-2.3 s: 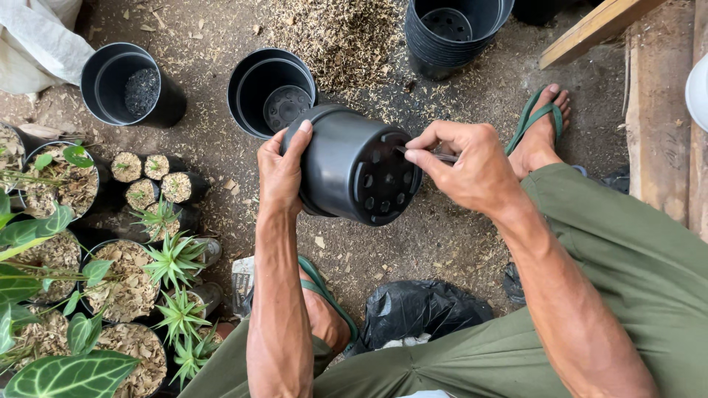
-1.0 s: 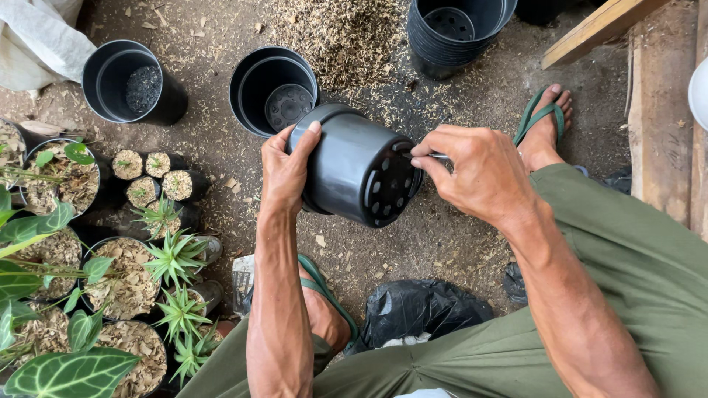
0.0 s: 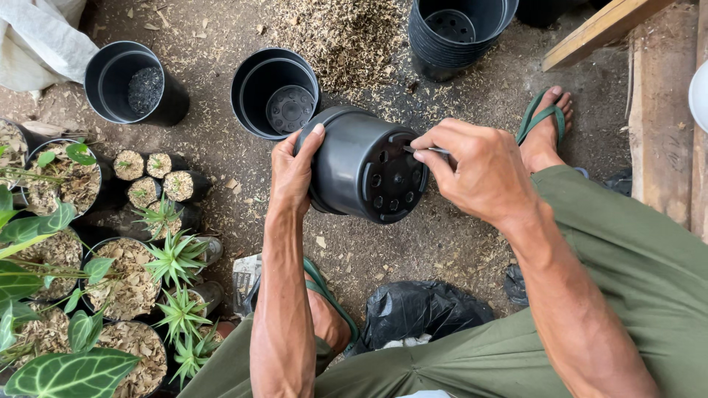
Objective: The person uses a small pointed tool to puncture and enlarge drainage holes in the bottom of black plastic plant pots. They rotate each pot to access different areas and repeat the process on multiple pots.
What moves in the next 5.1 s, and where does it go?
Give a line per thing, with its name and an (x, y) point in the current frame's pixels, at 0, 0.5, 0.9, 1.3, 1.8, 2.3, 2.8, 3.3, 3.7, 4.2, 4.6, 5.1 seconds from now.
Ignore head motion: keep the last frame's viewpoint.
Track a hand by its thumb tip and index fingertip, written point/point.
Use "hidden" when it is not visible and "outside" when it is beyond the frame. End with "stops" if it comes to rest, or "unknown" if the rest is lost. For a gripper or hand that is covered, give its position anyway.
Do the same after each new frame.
black plastic plant pot: (361, 165) (364, 155) (366, 150) (367, 146) (369, 145) (366, 145) (366, 140) (370, 144) stops
small pointed metal tool: (431, 151) (440, 151) (439, 149) (440, 144) (441, 145) (437, 150) (438, 148) (437, 145) (439, 150) (444, 158) (439, 147) (443, 160)
left hand: (319, 129)/(328, 129) (319, 128)/(326, 124) (320, 130)/(326, 125) (322, 129)/(328, 125) (325, 135)/(331, 126) (330, 129)/(337, 126) (324, 127)/(335, 122) (329, 129)/(339, 125) (334, 130)/(340, 125) stops

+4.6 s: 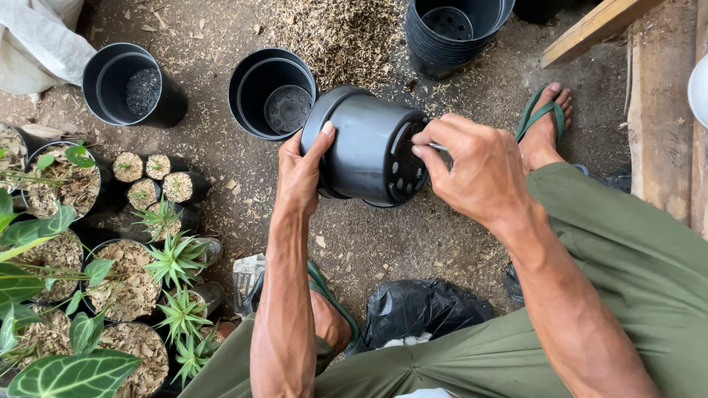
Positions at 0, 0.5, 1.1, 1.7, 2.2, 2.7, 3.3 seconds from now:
black plastic plant pot: (365, 146) (364, 147) (364, 146) (363, 129) (367, 127) (361, 139) (364, 188)
small pointed metal tool: (435, 145) (439, 158) (437, 157) (435, 149) (439, 149) (420, 135) (423, 154)
left hand: (329, 129)/(334, 123) (329, 133)/(333, 128) (326, 133)/(332, 129) (327, 134)/(335, 132) (332, 137)/(337, 135) (322, 134)/(334, 133) (310, 167)/(337, 158)
right hand: (420, 150)/(424, 141) (414, 155)/(416, 152) (412, 153)/(415, 147) (410, 142)/(412, 145) (414, 145)/(414, 151) (420, 139)/(415, 150) (395, 159)/(390, 145)

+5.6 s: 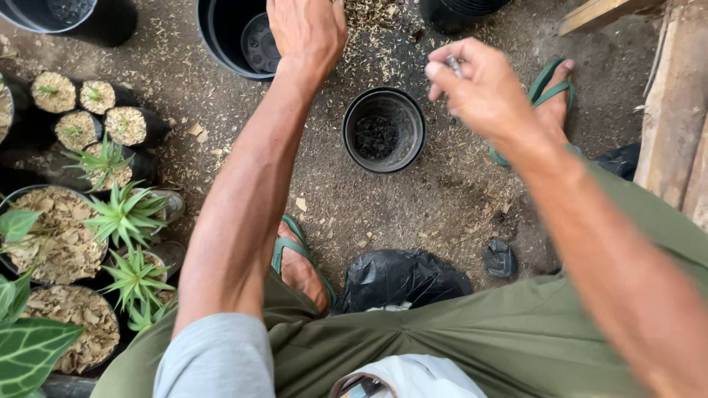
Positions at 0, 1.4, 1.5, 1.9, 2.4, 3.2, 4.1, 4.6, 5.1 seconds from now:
black plastic plant pot: (246, 31) (252, 11) (254, 10) (262, 9) outside (402, 57) (395, 61) (392, 61) (386, 69)
small pointed metal tool: (455, 70) (432, 55) (430, 57) (432, 59) (454, 22) (492, 5) (499, 4) (494, 11) (464, 29)
small black pot with dark scraps: (383, 129) (389, 85) (390, 84) (388, 84) (419, 32) stops
left hand: (336, 5)/outside (305, 35)/(300, 49) (306, 37)/(301, 49) (313, 50)/(301, 43) outside (351, 16)/(364, 30) (346, 21)/(360, 34) (348, 20)/(358, 35) (348, 22)/(354, 31)
right hand: (428, 67)/(426, 59) (419, 68)/(428, 56) (417, 71)/(430, 58) (419, 72)/(430, 57) (460, 24)/(456, 18) (485, 13)/(484, 0) (476, 20)/(476, 8) (479, 17)/outside (467, 45)/(469, 44)

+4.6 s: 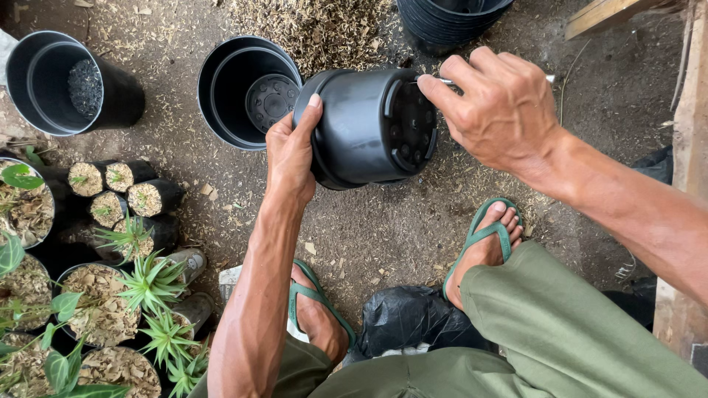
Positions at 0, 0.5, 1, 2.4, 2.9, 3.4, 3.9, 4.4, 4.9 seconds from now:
black plastic plant pot: (365, 127) (361, 134) (370, 130) (372, 158) (368, 171) (370, 176) (369, 183) (358, 179) (352, 155)
small pointed metal tool: (451, 83) (428, 97) (446, 113) (464, 100) (448, 118) (448, 115) (440, 111) (438, 126) (449, 96)
left hand: (314, 100)/(329, 107) (315, 101)/(325, 104) (319, 111)/(329, 107) (318, 142)/(346, 137) (300, 156)/(337, 136) (299, 159)/(338, 144) (320, 155)/(337, 149) (317, 133)/(332, 137) (305, 115)/(320, 120)
right hand: (438, 90)/(423, 76) (433, 113)/(436, 110) (433, 118)/(429, 116) (430, 123)/(433, 99) (414, 144)/(405, 109) (416, 135)/(406, 113) (414, 120)/(414, 124) (414, 138)/(422, 137) (425, 106)/(446, 128)

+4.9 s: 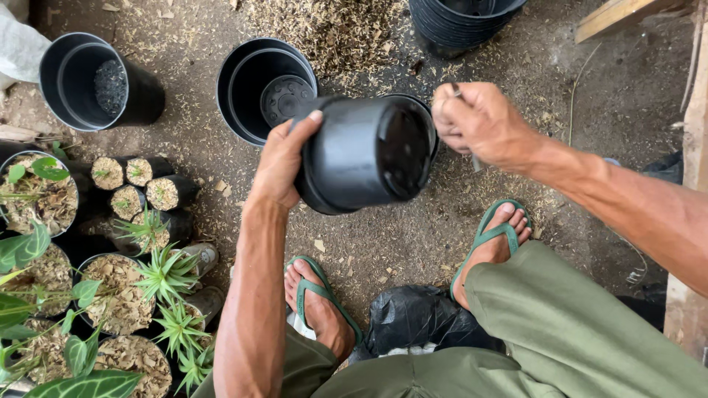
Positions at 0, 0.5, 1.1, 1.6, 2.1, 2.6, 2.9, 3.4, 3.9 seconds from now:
black plastic plant pot: (361, 153) (331, 144) (359, 138) (361, 139) (354, 140) (359, 139) (358, 137) (367, 114) (376, 128)
small pointed metal tool: (457, 95) (449, 100) (434, 104) (463, 98) (458, 100) (443, 110) (456, 113) (452, 94) (457, 106)
left hand: (316, 113)/(330, 119) (268, 102)/(293, 104) (295, 96)/(314, 97) (296, 96)/(316, 97) (301, 99)/(317, 97) (306, 100)/(319, 99) (300, 97)/(316, 93) (310, 114)/(319, 99) (332, 111)/(344, 106)
right hand: (433, 105)/(453, 128) (424, 106)/(421, 109) (443, 113)/(441, 101) (441, 112)/(435, 101) (443, 118)/(428, 100) (441, 125)/(440, 118) (439, 123)/(438, 113) (441, 96)/(434, 89) (439, 118)/(438, 104)

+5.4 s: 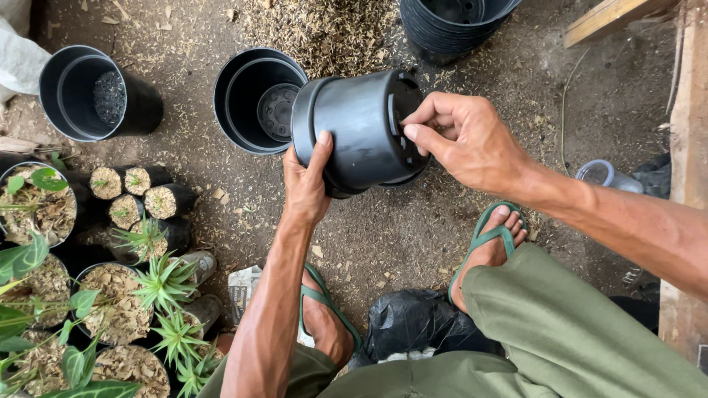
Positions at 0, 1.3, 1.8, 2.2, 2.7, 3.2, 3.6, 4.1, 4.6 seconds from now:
black plastic plant pot: (358, 132) (374, 168) (326, 141) (347, 147) (361, 155) (357, 155) (357, 161) (368, 175) (365, 170)
small pointed metal tool: (436, 126) (444, 117) (454, 107) (435, 105) (445, 102) (457, 101) (448, 109) (456, 123) (443, 141)
left hand: (324, 136)/(333, 128) (310, 145)/(339, 134) (273, 112)/(295, 110) (284, 109)/(304, 111) (301, 113)/(320, 116) (305, 110)/(319, 117) (316, 117)/(326, 123) (324, 124)/(339, 129) (318, 122)/(334, 123)
right hand: (408, 131)/(409, 132) (410, 126)/(415, 127) (428, 116)/(427, 117) (441, 115)/(433, 100) (418, 116)/(410, 106) (432, 127)/(419, 98) (434, 132)/(420, 120) (432, 147)/(426, 136) (431, 148)/(430, 138)

